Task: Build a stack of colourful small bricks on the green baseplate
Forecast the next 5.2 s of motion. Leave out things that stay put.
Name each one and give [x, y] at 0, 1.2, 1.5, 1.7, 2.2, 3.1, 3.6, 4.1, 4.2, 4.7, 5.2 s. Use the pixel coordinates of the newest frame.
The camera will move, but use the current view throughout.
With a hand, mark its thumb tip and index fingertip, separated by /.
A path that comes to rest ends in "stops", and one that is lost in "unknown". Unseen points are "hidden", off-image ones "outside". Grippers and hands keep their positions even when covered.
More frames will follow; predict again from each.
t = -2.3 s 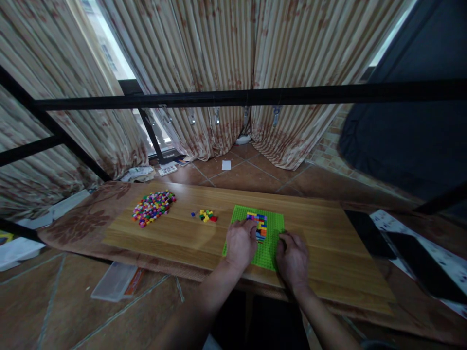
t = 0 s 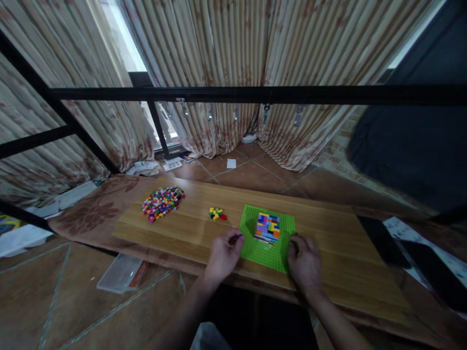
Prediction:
small blue-violet brick: [240, 235] [268, 233] hidden hidden hidden hidden hidden hidden hidden hidden [265, 232]
left hand: [242, 237]/[245, 240] [271, 238]/[270, 234] [270, 238]/[270, 233] [268, 237]/[269, 235] [270, 237]/[269, 237] [272, 239]/[271, 238] [270, 239]/[270, 235] [271, 244]/[275, 231] [270, 244]/[274, 231] [269, 243]/[274, 232] [253, 236]/[256, 224]

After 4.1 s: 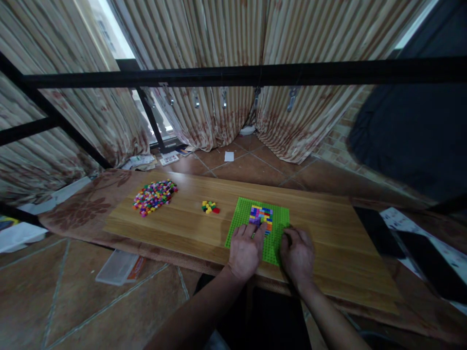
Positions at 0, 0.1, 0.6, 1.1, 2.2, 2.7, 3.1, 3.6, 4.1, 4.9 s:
small orange brick: hidden hidden hidden hidden [208, 215] [208, 248] [203, 262] [208, 237] [210, 221] [210, 221]
small yellow brick: hidden hidden hidden hidden [207, 212] [203, 244] [198, 260] [211, 223] [207, 215] [206, 216]
left hand: [263, 237]/[267, 224] [262, 238]/[267, 224] [261, 236]/[267, 226] [244, 229]/[248, 217] [208, 217]/[208, 220] [203, 246]/[206, 242] [199, 261]/[202, 258] [196, 227]/[198, 227] [197, 210]/[202, 206] [192, 212]/[203, 206]
right hand: [286, 237]/[282, 231] [285, 237]/[282, 231] [285, 237]/[283, 231] [285, 238]/[283, 232] [283, 238]/[284, 233] [244, 256]/[243, 238] [199, 265]/[192, 257] [210, 227]/[210, 222] [214, 212]/[213, 209] [216, 207]/[211, 204]

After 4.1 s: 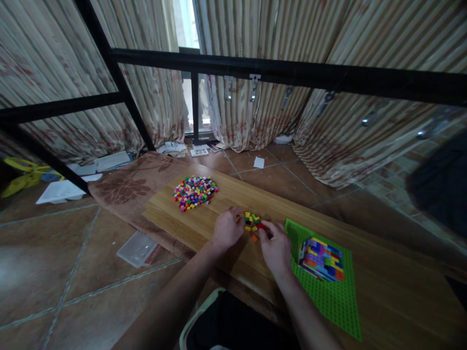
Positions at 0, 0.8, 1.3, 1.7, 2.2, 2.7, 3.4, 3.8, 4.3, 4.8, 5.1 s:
small yellow brick: hidden [239, 217] [257, 234] [276, 252] [312, 286] [325, 279] [321, 259] [324, 262] stops
left hand: [242, 219]/[247, 216] [235, 219]/[246, 215] [236, 226]/[247, 219] [257, 247]/[258, 242] [319, 290]/[312, 291] [332, 283]/[326, 276] [327, 266]/[324, 261] [328, 268]/[326, 268] [331, 269]/[329, 269] [327, 264]/[328, 265] [329, 264]/[331, 266]
right hand: [262, 228]/[259, 223] [262, 221]/[255, 216] [259, 225]/[254, 225] [263, 251]/[254, 246] [319, 297]/[307, 286] [340, 292]/[331, 281] [363, 294]/[352, 284] [361, 293]/[349, 283] [361, 288]/[350, 278] [355, 273]/[342, 266] [350, 267]/[338, 263]

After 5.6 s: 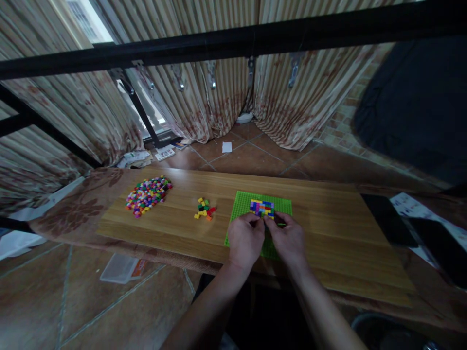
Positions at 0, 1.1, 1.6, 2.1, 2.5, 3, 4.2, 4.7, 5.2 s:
small yellow brick: [196, 216] [196, 216] [196, 219] [239, 211] [252, 209] [282, 212] [257, 213] [258, 215] hidden
left hand: [260, 220]/[265, 225] [192, 222]/[194, 215] [196, 223]/[198, 221] [237, 215]/[243, 217] [249, 209]/[253, 205] [238, 205]/[242, 200] [250, 213]/[249, 204] [253, 215]/[253, 207] [254, 215]/[252, 206]
right hand: [266, 215]/[271, 213] [269, 226]/[270, 223] [275, 228]/[276, 224] [276, 223]/[275, 217] [256, 213]/[251, 210] [280, 213]/[280, 213] [262, 216]/[258, 213] [263, 216]/[258, 212] [267, 215]/[269, 207]

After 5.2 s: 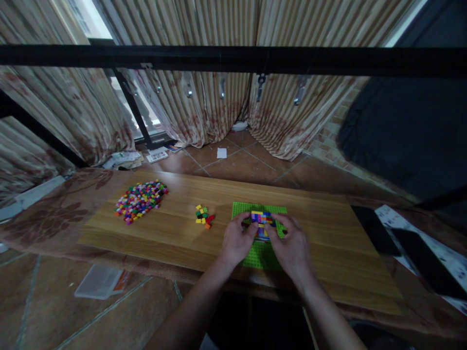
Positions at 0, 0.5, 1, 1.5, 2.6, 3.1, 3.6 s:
small yellow brick: [203, 221] [203, 221] [203, 221] [203, 221] [251, 262] [259, 229] [261, 226]
left hand: [256, 224]/[253, 215] [256, 222]/[253, 214] [257, 222]/[254, 214] [191, 229]/[194, 221] [250, 269]/[254, 270] [247, 229]/[246, 220] [254, 226]/[250, 215]
right hand: [269, 224]/[270, 216] [266, 222]/[268, 213] [264, 220]/[266, 212] [295, 244]/[294, 238] [255, 267]/[248, 262] [263, 232]/[259, 229] [266, 229]/[263, 222]

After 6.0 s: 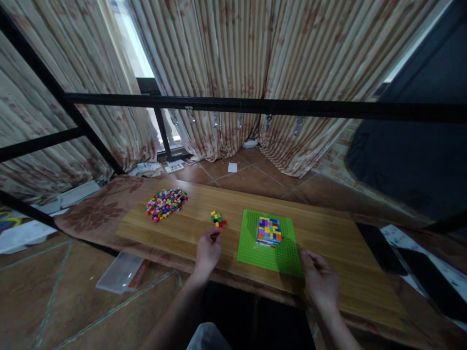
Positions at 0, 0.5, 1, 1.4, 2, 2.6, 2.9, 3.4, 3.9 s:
small orange brick: [221, 229] [219, 233] [232, 243] [263, 252] [264, 247] [270, 235] stops
left hand: [223, 234]/[223, 231] [221, 231]/[219, 229] [233, 244]/[233, 242] [265, 254]/[263, 247] [268, 252]/[266, 243] [261, 232]/[255, 223] [268, 233]/[259, 223] [268, 234]/[262, 225] unknown
right hand: [302, 250]/[300, 251] [296, 261]/[296, 260] [297, 263]/[296, 260] [268, 261]/[264, 253] [266, 253]/[263, 248] [274, 240]/[270, 232] [276, 241]/[272, 232] [274, 242]/[270, 233] [288, 248]/[282, 238]

